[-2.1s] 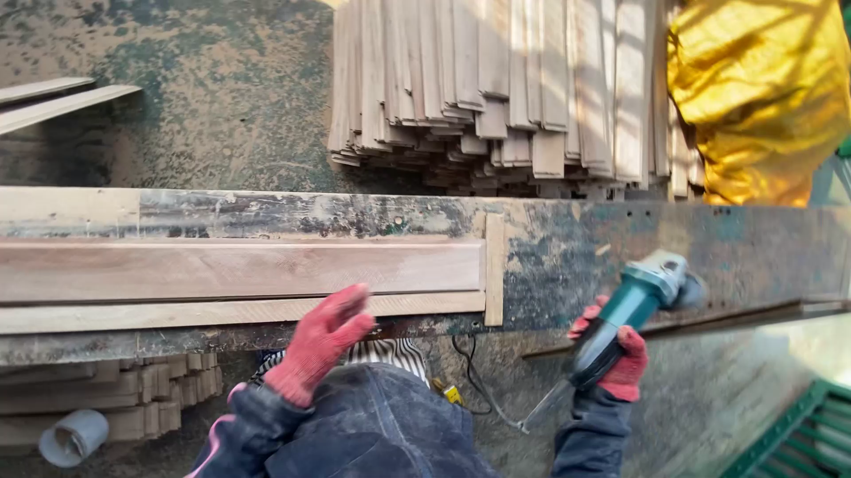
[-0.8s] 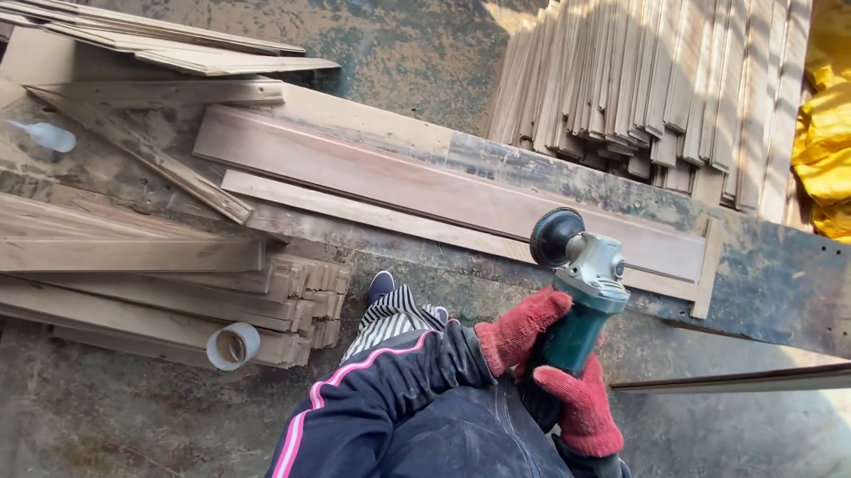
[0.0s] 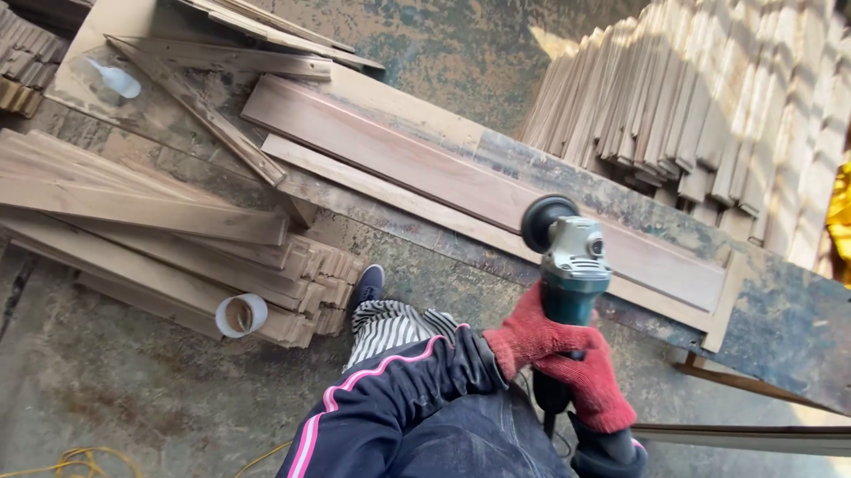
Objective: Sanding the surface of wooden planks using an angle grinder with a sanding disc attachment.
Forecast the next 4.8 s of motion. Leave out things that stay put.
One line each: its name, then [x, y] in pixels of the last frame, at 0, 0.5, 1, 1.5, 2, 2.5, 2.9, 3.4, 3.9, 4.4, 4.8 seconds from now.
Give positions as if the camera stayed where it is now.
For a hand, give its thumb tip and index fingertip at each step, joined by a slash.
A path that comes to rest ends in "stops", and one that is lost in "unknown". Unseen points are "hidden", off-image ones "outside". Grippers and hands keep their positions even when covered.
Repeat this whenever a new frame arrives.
teal angle grinder with sanding disc: [568, 292] [497, 258] [382, 191] [368, 179] [369, 175] [349, 156] [294, 131] [285, 121] [400, 170] [387, 166] [287, 121]
left hand: [590, 341]/[584, 290] [509, 284]/[487, 247] [403, 212]/[389, 200] [389, 201]/[378, 187] [389, 203]/[380, 186] [373, 177]/[364, 167] [326, 150]/[320, 145] [315, 143]/[310, 140] [417, 198]/[409, 183] [401, 190]/[395, 176] [318, 143]/[313, 137]
right hand: [542, 364]/[548, 335] [483, 337]/[485, 294] [362, 261]/[388, 246] [344, 241]/[368, 232] [345, 236]/[368, 227] [323, 214]/[347, 206] [262, 183]/[288, 178] [261, 177]/[289, 171] [368, 227]/[391, 225] [353, 224]/[376, 219] [260, 177]/[287, 171]

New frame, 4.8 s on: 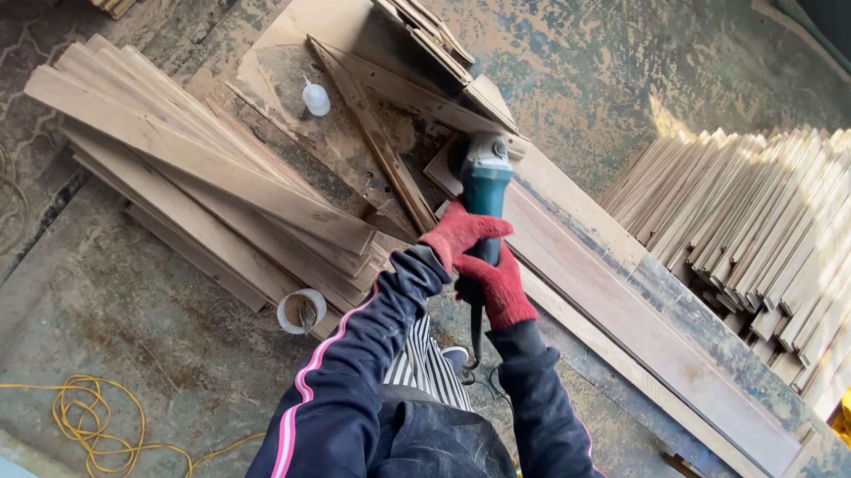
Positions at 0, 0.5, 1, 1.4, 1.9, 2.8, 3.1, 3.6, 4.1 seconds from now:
teal angle grinder with sanding disc: [484, 195] [522, 235] [484, 196] [605, 313] [586, 300] [548, 271] [629, 350] [522, 249] [496, 239]
left hand: [502, 224]/[484, 202] [537, 269]/[516, 240] [501, 222]/[482, 205] [624, 361]/[594, 316] [601, 341]/[578, 301] [561, 304]/[543, 274] [638, 395]/[618, 353] [542, 287]/[520, 260] [518, 270]/[498, 246]
right hand: [454, 260]/[474, 255] [480, 297]/[500, 294] [458, 265]/[477, 257] [558, 362]/[570, 356] [537, 349]/[553, 341] [508, 327]/[523, 322] [580, 394]/[575, 381] [488, 317]/[503, 308] [466, 308]/[484, 299]

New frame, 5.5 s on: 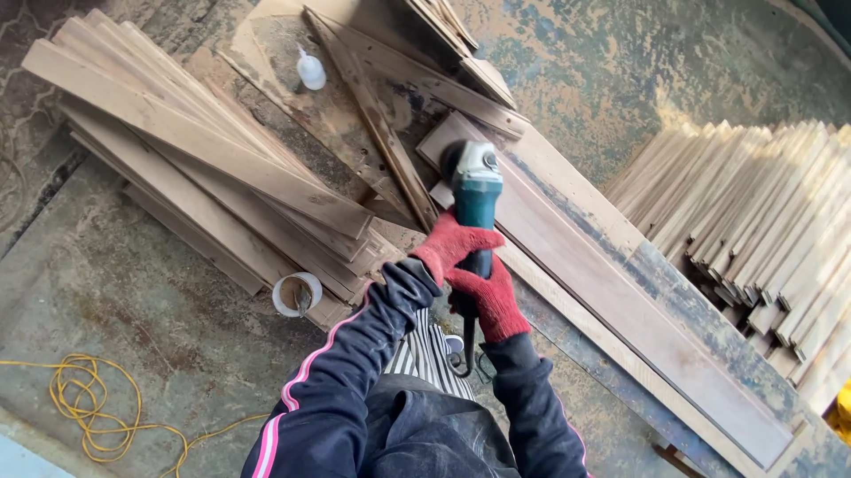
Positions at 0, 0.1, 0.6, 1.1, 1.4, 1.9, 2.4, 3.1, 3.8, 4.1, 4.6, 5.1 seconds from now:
teal angle grinder with sanding disc: [475, 206] [504, 231] [623, 354] [528, 231] [470, 170] [562, 260] [552, 256] [623, 327] [532, 242] [467, 164] [568, 273] [568, 310]
left hand: [495, 235]/[476, 214] [526, 267]/[505, 242] [633, 396]/[609, 358] [544, 268]/[527, 248] [485, 203]/[470, 188] [575, 298]/[558, 274] [564, 291]/[549, 268] [628, 372]/[614, 341] [550, 283]/[532, 261] [487, 199]/[471, 186] [587, 316]/[568, 288] [580, 355]/[570, 331]
right hand: [447, 271]/[467, 266] [469, 295]/[487, 290] [572, 394]/[570, 382] [491, 290]/[505, 287] [442, 230]/[460, 227] [517, 315]/[531, 311] [510, 308]/[525, 301] [574, 370]/[584, 366] [496, 303]/[509, 298] [443, 230]/[459, 225] [521, 327]/[534, 322] [528, 364]/[528, 349]

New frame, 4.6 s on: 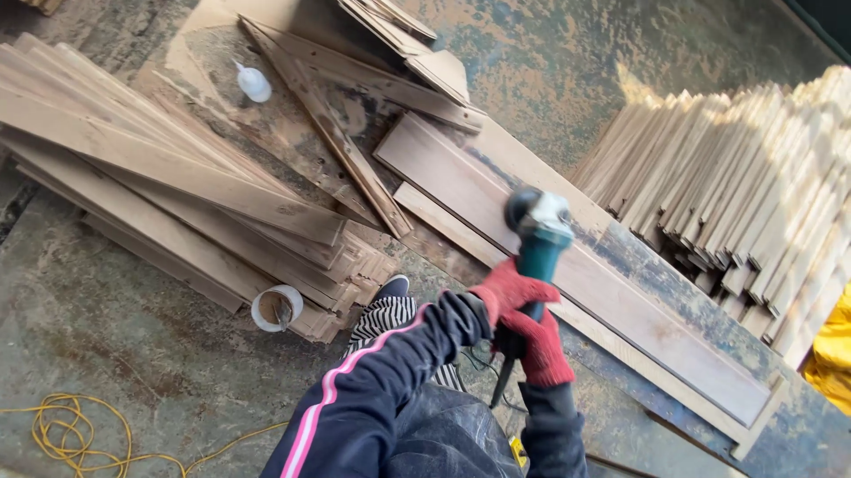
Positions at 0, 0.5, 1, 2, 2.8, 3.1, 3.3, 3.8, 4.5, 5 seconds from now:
teal angle grinder with sanding disc: [537, 256] [543, 292] [419, 180] [537, 290] [533, 298] [554, 312] [598, 343] [512, 267] [424, 190] [607, 344]
left hand: [559, 297]/[541, 271] [557, 336]/[547, 313] [445, 212]/[428, 197] [559, 332]/[538, 304] [554, 340]/[534, 311] [578, 356]/[557, 322] [612, 390]/[590, 351] [529, 304]/[509, 277] [448, 221]/[432, 209] [618, 389]/[598, 361]
right hand: [497, 316]/[511, 309] [509, 351]/[510, 336] [406, 254]/[422, 246] [496, 351]/[509, 342] [492, 362]/[508, 352] [509, 369]/[525, 359] [550, 392]/[560, 388] [469, 337]/[484, 326] [408, 265]/[425, 258] [566, 394]/[565, 378]

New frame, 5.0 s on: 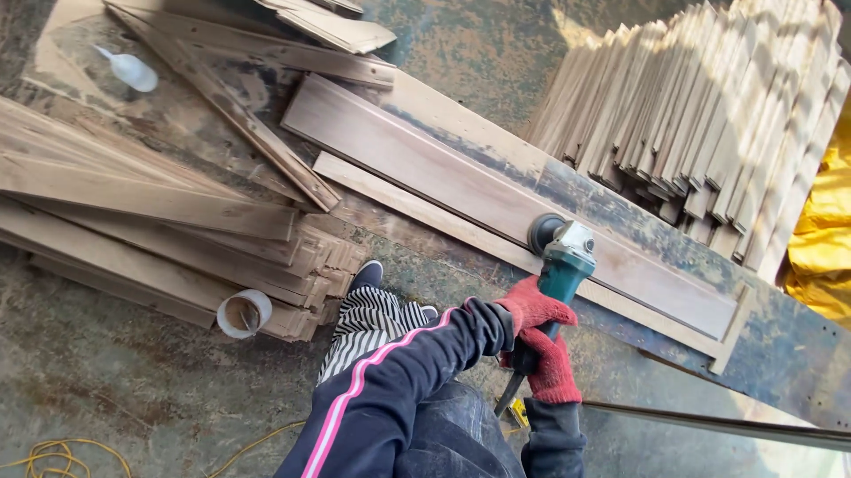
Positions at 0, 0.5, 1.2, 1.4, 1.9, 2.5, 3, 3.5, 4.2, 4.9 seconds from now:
teal angle grinder with sanding disc: [558, 279] [451, 194] [370, 143] [475, 205] [524, 243] [479, 220] [481, 229] [530, 264] [515, 267] [477, 253]
left hand: [570, 319]/[553, 297] [482, 231]/[462, 214] [398, 175]/[386, 167] [497, 245]/[482, 225] [539, 283]/[519, 258] [498, 256]/[483, 236] [499, 266]/[481, 244] [542, 302]/[524, 277] [537, 311]/[517, 281] [504, 293]/[484, 268]
right hand: [528, 336]/[526, 322] [418, 268]/[432, 257] [353, 220]/[372, 214] [437, 271]/[448, 260] [482, 299]/[491, 291] [451, 282]/[465, 276] [451, 291]/[463, 284] [488, 317]/[498, 311] [475, 329]/[488, 320] [451, 320]/[464, 313]

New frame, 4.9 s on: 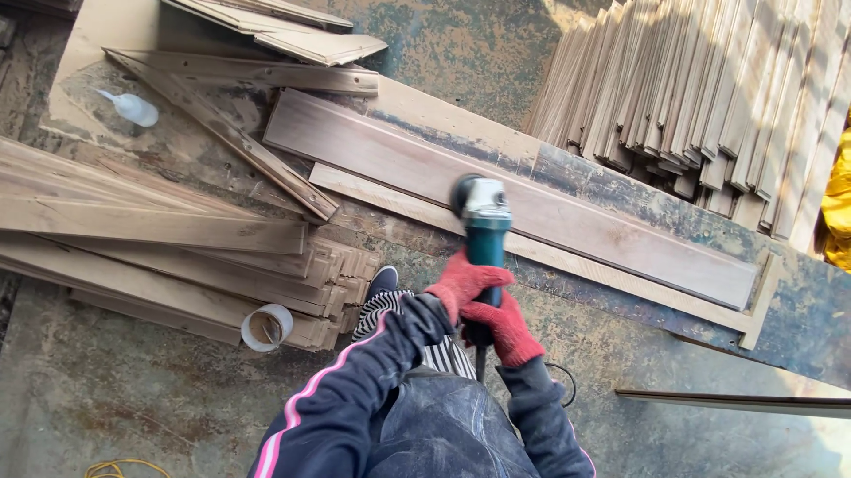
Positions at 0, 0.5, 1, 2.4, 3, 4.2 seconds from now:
teal angle grinder with sanding disc: [484, 242] [487, 236] [338, 173] [378, 165] [366, 150] [315, 135]
left hand: [513, 280]/[493, 257] [515, 277]/[494, 253] [371, 197]/[360, 189] [414, 193]/[401, 187] [395, 177]/[386, 174] [350, 157]/[341, 155]
right hand: [461, 309]/[474, 303] [453, 308]/[467, 298] [332, 248]/[349, 243] [354, 243]/[370, 234] [357, 225]/[370, 219] [306, 207]/[324, 205]

